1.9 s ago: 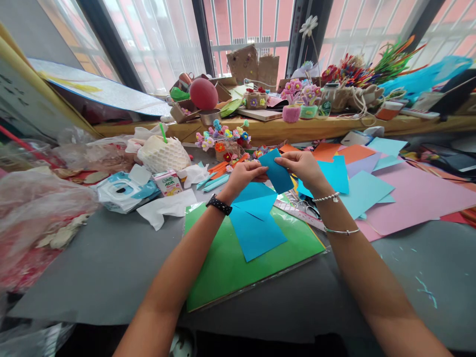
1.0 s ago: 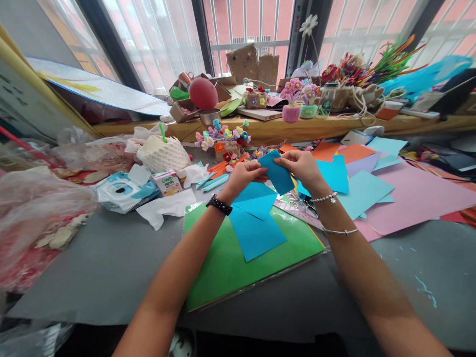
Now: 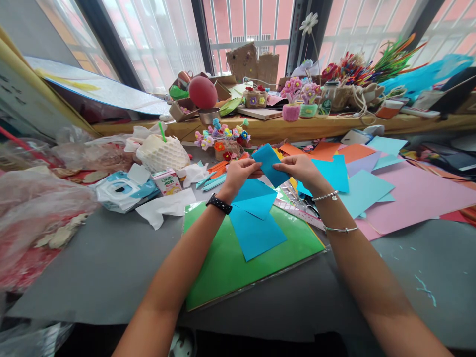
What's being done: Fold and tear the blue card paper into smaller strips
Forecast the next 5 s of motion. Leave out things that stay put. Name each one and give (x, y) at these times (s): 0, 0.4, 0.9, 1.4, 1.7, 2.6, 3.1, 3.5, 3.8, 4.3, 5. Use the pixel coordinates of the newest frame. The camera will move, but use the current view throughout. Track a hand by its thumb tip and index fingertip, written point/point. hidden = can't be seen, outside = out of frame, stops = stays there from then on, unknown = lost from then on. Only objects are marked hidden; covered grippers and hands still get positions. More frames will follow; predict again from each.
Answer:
small blue card paper piece: (271, 166) (272, 169) (280, 180) (273, 187) (269, 185) (277, 183) (273, 184) (258, 194) (258, 195) (266, 187) (261, 192)
left hand: (265, 164)/(260, 169) (261, 160)/(259, 162) (271, 179)/(266, 182) (269, 179)/(267, 180) (267, 177)/(264, 179) (265, 176)/(263, 179) (269, 174)/(270, 175) (254, 187)/(254, 190) (255, 187)/(255, 190) (246, 183)/(247, 186) (252, 187)/(254, 190)
right hand: (272, 166)/(285, 173) (274, 170)/(284, 175) (275, 173)/(278, 176) (271, 176)/(271, 179) (280, 176)/(280, 179) (279, 174)/(278, 177) (274, 173)/(273, 178) (273, 178)/(274, 186) (264, 179)/(262, 181) (270, 177)/(269, 180) (274, 174)/(272, 181)

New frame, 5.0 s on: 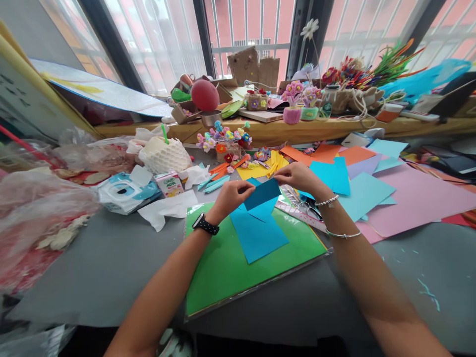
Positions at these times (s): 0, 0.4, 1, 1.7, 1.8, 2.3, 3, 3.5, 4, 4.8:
small blue card paper piece: (263, 194) (261, 195) (260, 191) (256, 195) (257, 195) (271, 180) (259, 193) (270, 185) (257, 197) (267, 184)
left hand: (254, 189)/(256, 192) (255, 189)/(256, 191) (252, 185)/(253, 182) (252, 187)/(253, 188) (252, 187)/(253, 188) (239, 174)/(240, 173) (252, 188)/(253, 189) (245, 181)/(247, 183) (252, 189)/(252, 191) (242, 181)/(243, 183)
right hand: (275, 176)/(274, 183) (261, 182)/(258, 185) (262, 180)/(260, 180) (260, 181)/(258, 182) (257, 183)/(256, 185) (273, 172)/(272, 174) (265, 178)/(264, 179) (271, 179)/(269, 181) (260, 187)/(257, 189) (269, 178)/(266, 180)

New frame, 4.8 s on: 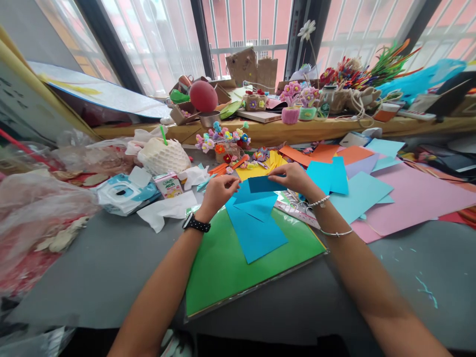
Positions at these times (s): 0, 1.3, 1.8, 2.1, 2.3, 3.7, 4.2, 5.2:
small blue card paper piece: (266, 184) (251, 179) (250, 188) (250, 190) (249, 187) (253, 192) (254, 193) (248, 194)
left hand: (241, 181)/(243, 183) (245, 180)/(243, 171) (251, 182)/(256, 180) (250, 180)/(253, 193) (248, 179)/(256, 185) (246, 180)/(246, 177) (246, 180)/(245, 183) (240, 175)/(241, 177)
right hand: (268, 178)/(265, 181) (255, 179)/(262, 188) (248, 186)/(255, 191) (248, 188)/(255, 191) (252, 186)/(260, 189) (250, 175)/(248, 176) (250, 174)/(249, 175) (260, 158)/(243, 176)

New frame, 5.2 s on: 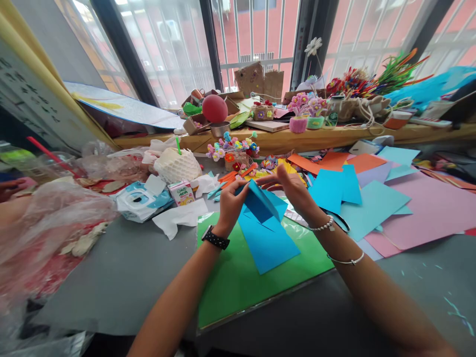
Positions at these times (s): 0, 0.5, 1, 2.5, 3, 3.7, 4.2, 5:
small blue card paper piece: (261, 202) (263, 202) (267, 204) (266, 197) (274, 195) (267, 195) (276, 192) (260, 186)
left hand: (253, 184)/(254, 186) (253, 182)/(257, 185) (261, 191)/(257, 189) (258, 189)/(256, 189) (255, 184)/(255, 181) (258, 189)/(257, 192) (254, 187)/(255, 188) (248, 183)/(248, 184)
right hand: (274, 168)/(256, 185) (259, 187)/(260, 190) (263, 190)/(261, 193) (274, 186)/(272, 188) (272, 189)/(270, 191) (290, 179)/(288, 182) (277, 185)/(275, 187) (286, 184)/(283, 188)

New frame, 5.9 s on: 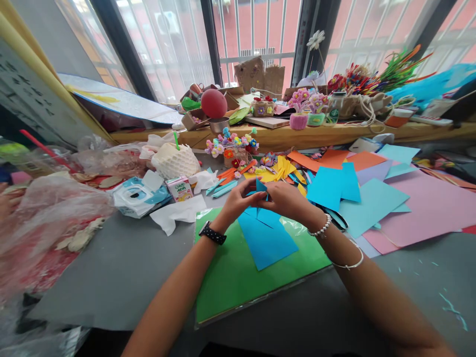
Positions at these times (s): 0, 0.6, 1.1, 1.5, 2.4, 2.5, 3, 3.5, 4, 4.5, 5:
small blue card paper piece: (260, 189) (258, 191) (259, 183) (255, 182) (261, 195) (261, 195) (262, 199) stops
left hand: (265, 194)/(263, 179) (253, 179)/(260, 191) (256, 184)/(257, 190) (255, 185)/(256, 180) (255, 185)/(253, 184) (256, 186)/(253, 183) (255, 185)/(254, 183) (256, 186)/(254, 188) stops
right hand: (254, 203)/(259, 197) (251, 196)/(265, 195) (255, 195)/(260, 182) (254, 194)/(254, 171) (261, 181)/(260, 180) (261, 181)/(259, 179) (259, 180)/(258, 183) (260, 181)/(259, 183) (260, 179)/(260, 181) (260, 179)/(260, 181) (261, 179)/(263, 184)

